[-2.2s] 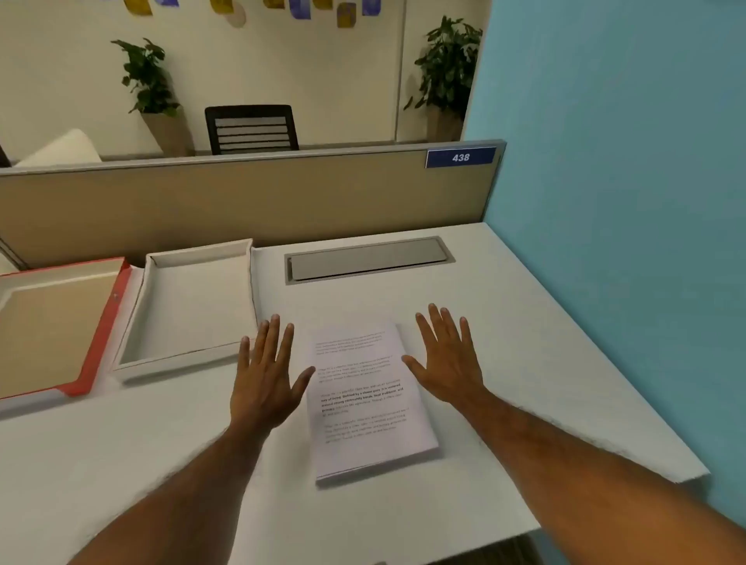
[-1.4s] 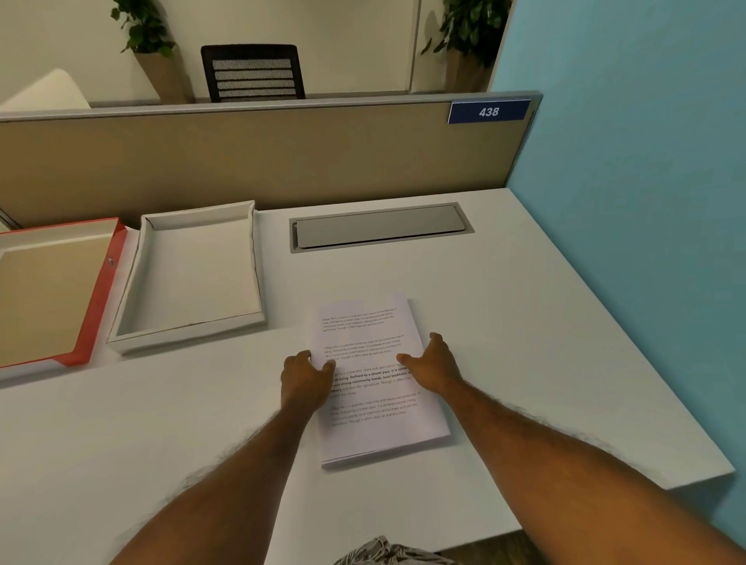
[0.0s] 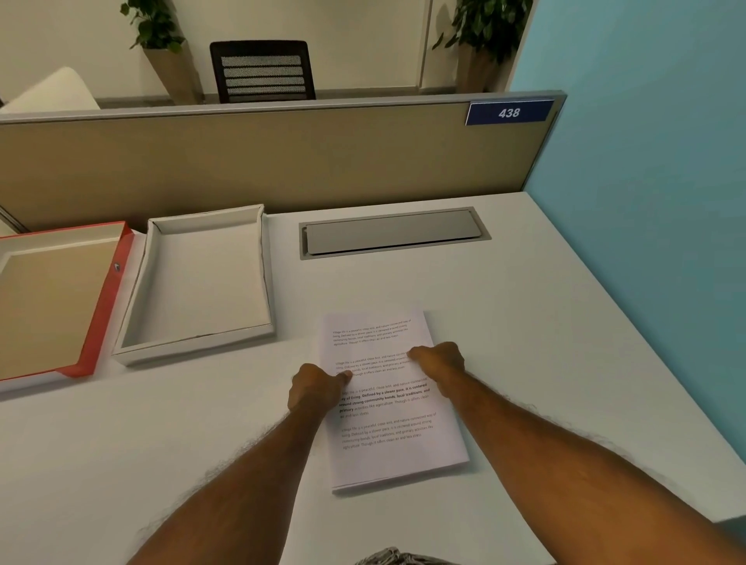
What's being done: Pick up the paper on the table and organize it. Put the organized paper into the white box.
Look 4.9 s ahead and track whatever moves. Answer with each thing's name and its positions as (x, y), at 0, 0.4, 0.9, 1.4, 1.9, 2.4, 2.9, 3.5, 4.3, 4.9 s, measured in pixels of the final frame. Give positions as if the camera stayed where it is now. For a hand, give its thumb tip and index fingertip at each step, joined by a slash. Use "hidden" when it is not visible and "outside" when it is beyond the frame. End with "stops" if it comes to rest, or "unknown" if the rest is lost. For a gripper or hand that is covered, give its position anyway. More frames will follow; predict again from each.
stack of printed white paper: (386, 393) (385, 390) (388, 389) (384, 366) (393, 329) (388, 355) (390, 351) (388, 346) (376, 300) (364, 340)
left hand: (350, 373)/(326, 380) (350, 373)/(324, 381) (348, 373)/(318, 379) (342, 348)/(326, 349) (349, 307)/(337, 298) (333, 313)/(327, 302) (297, 278)/(330, 286) (327, 353)/(327, 340) (317, 312)/(315, 313) (302, 339)/(316, 352)
right hand: (407, 355)/(422, 359) (402, 357)/(411, 357) (414, 360)/(415, 360) (413, 336)/(422, 318) (436, 315)/(448, 294) (445, 298)/(443, 286) (470, 255)/(447, 269) (445, 337)/(439, 331) (435, 294)/(435, 301) (414, 321)/(411, 338)

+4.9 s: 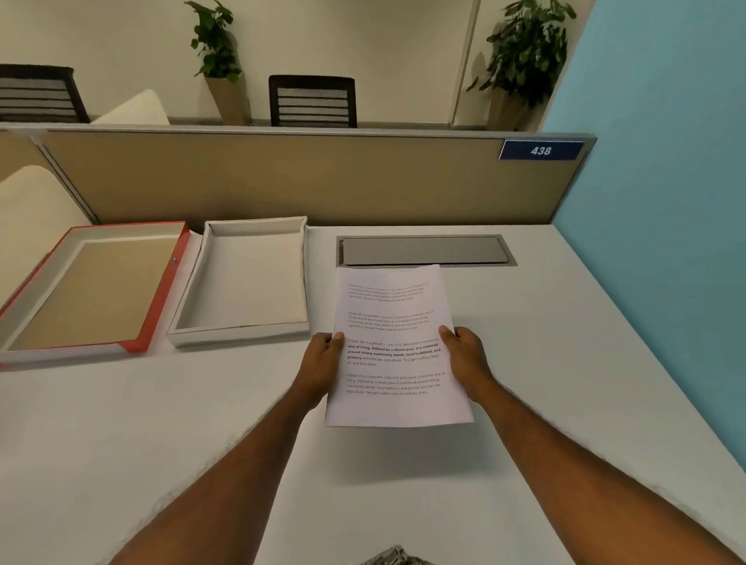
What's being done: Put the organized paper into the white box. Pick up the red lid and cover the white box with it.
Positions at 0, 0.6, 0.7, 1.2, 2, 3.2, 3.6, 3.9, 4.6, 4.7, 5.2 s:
stack of printed white paper: (394, 343) (334, 313) (314, 298) (253, 263) (250, 273) (244, 272) stops
red box lid: (101, 289) (101, 289) (101, 289) (101, 289) (101, 289) (101, 289) (101, 289) (101, 289) (106, 291) (105, 291) (88, 280)
left hand: (339, 335)/(350, 348) (274, 302)/(289, 322) (258, 287)/(272, 308) (201, 251)/(213, 268) (213, 266)/(212, 275) (242, 307)/(232, 293) (235, 304)/(222, 288) (169, 292)/(152, 279) (37, 340)/outside (35, 344)/outside (17, 314)/(11, 329)
right hand: (442, 329)/(439, 345) (380, 295)/(379, 311) (364, 282)/(364, 297) (293, 243)/(295, 255) (281, 258)/(286, 267) (286, 302)/(305, 280) (283, 303)/(305, 280) (238, 287)/(257, 262) (119, 330)/(149, 302) (121, 338)/(153, 315) (115, 328)/(132, 315)

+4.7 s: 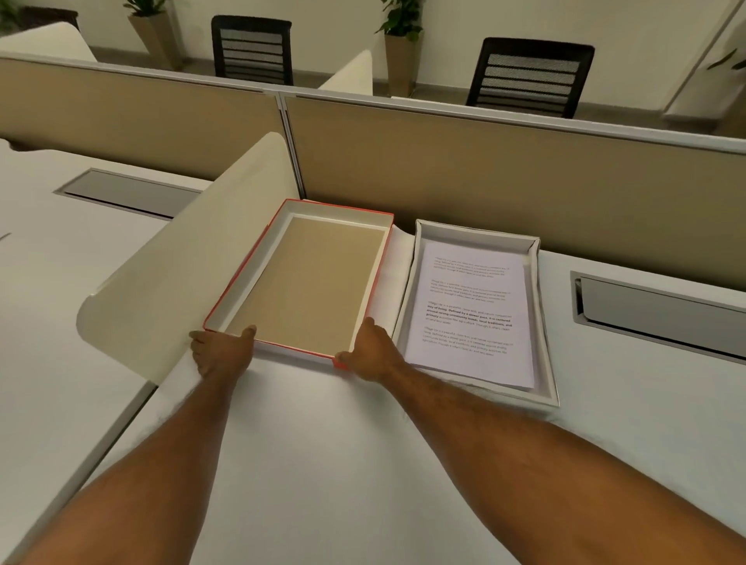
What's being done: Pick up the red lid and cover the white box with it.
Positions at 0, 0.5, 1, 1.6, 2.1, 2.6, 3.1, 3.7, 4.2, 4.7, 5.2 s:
red box lid: (310, 280) (303, 268) (324, 231) (408, 212) (444, 251) (462, 272) (476, 281) (475, 295) (472, 301) (470, 306) (470, 309)
left hand: (254, 330)/(197, 339) (252, 304)/(241, 312) (323, 270)/(284, 261) (421, 311)/(380, 266) (342, 305)/(347, 303) (375, 315)/(364, 297) (396, 323)/(388, 305) (403, 343)/(392, 322) (401, 337)/(381, 324) (444, 330)/(411, 295) (454, 341)/(425, 296)
right hand: (337, 357)/(364, 331) (339, 349)/(350, 332) (354, 268)/(378, 276) (411, 223)/(432, 216) (530, 269)/(534, 265) (566, 312)/(549, 305) (564, 341)/(559, 325) (560, 366)/(554, 353) (558, 351)/(567, 339) (513, 277)/(525, 257) (505, 273)/(527, 252)

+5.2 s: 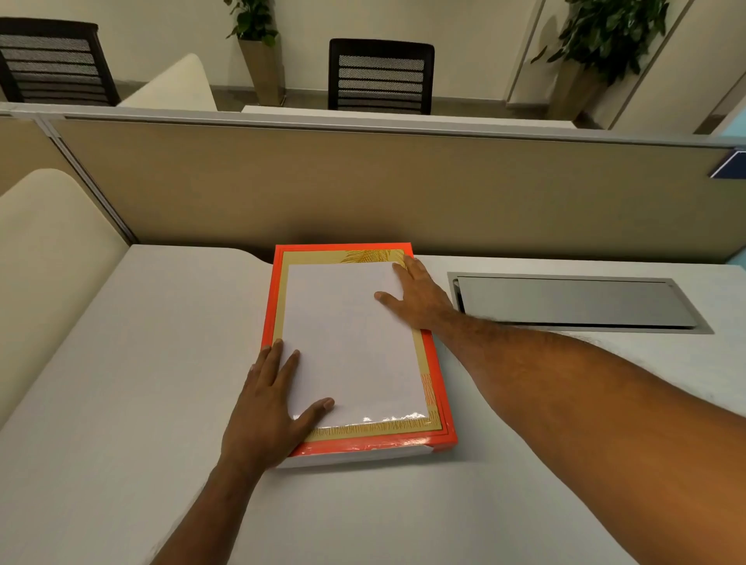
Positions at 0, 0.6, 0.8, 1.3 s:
right hand: (379, 294)/(399, 264) (378, 302)/(398, 270) (383, 342)/(409, 305) (387, 363)/(413, 324)

